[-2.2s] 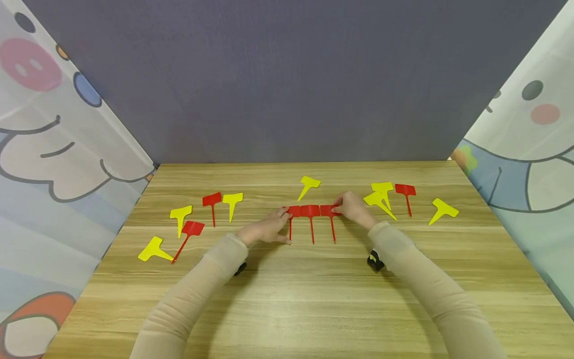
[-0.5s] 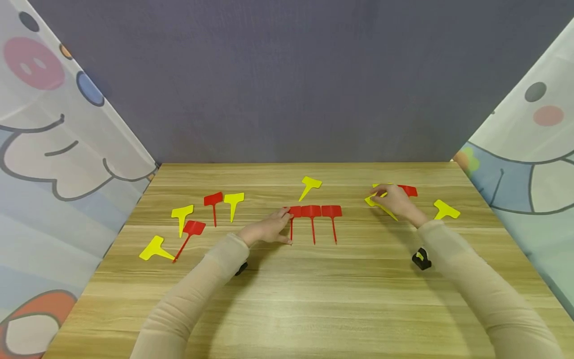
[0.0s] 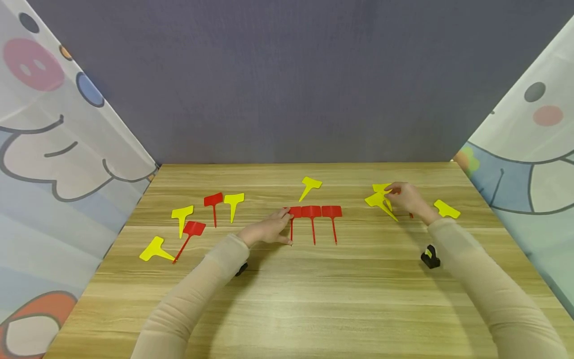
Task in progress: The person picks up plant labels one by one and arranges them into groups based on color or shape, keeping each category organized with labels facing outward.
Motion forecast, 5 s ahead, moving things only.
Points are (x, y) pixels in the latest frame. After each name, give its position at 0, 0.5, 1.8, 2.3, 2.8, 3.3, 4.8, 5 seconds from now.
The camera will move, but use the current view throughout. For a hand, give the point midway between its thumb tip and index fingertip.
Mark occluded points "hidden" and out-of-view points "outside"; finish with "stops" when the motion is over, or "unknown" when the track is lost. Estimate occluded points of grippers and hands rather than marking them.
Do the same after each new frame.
right hand: (390, 193) (398, 191) (410, 188) stops

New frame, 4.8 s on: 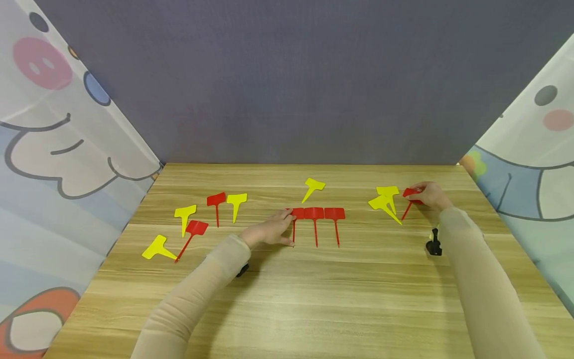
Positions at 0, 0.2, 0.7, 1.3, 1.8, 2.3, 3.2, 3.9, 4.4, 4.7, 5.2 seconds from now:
red T-shaped plant label: (413, 194) (413, 195) (417, 194) (407, 192) (390, 195) (376, 201) (359, 210) (356, 214) stops
right hand: (414, 195) (414, 194) (421, 189) (410, 185) (388, 189) (376, 196) (358, 207) (353, 210) stops

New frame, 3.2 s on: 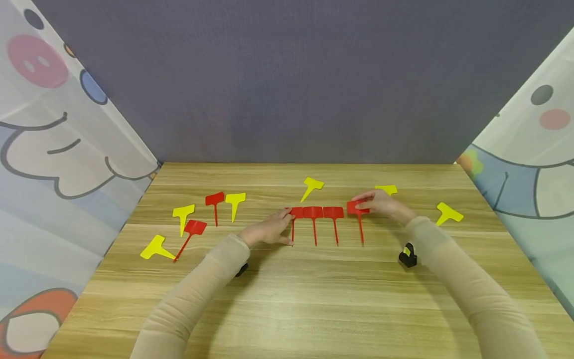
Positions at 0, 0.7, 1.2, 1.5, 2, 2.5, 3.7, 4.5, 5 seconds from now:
right hand: (357, 206) (352, 209) (352, 210) (352, 210) (351, 211) (350, 212) (356, 215) (358, 230) (358, 231)

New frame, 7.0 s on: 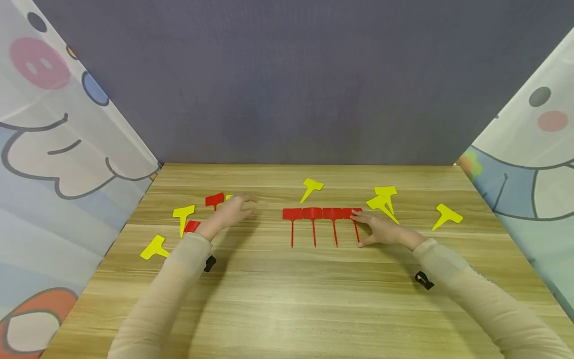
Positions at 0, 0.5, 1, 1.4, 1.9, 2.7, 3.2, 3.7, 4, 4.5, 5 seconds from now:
left hand: (254, 208) (234, 204) (222, 200) (216, 199) (213, 199) (213, 199) (214, 199) (213, 199) (214, 200) (211, 199) (211, 194)

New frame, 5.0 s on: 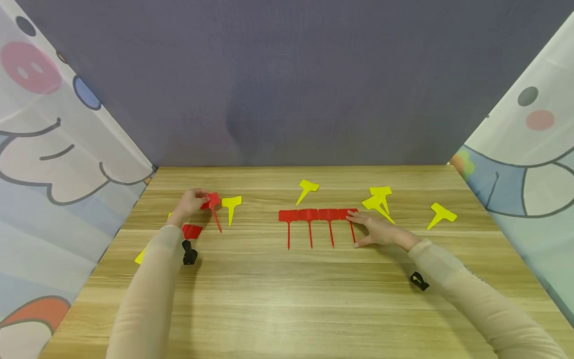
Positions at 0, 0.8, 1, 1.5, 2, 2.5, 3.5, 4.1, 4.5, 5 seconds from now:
red T-shaped plant label: (212, 203) (235, 205) (243, 207) (257, 210) (263, 214) (267, 215) stops
left hand: (207, 197) (230, 199) (240, 201) (255, 205) (261, 209) (267, 210) (268, 214) (267, 215) (268, 213) (261, 210)

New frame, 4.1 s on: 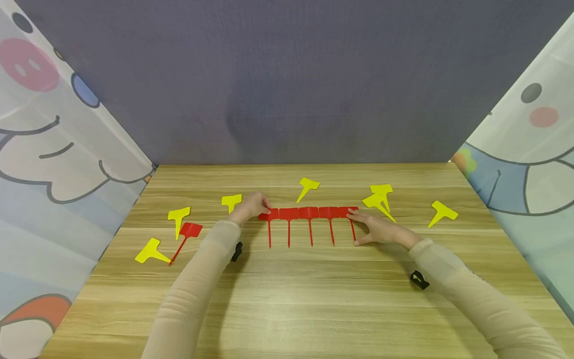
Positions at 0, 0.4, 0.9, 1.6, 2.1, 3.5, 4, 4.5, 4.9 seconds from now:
left hand: (268, 214) (268, 211) (261, 208) (246, 207) (228, 210) (189, 227) (185, 231) stops

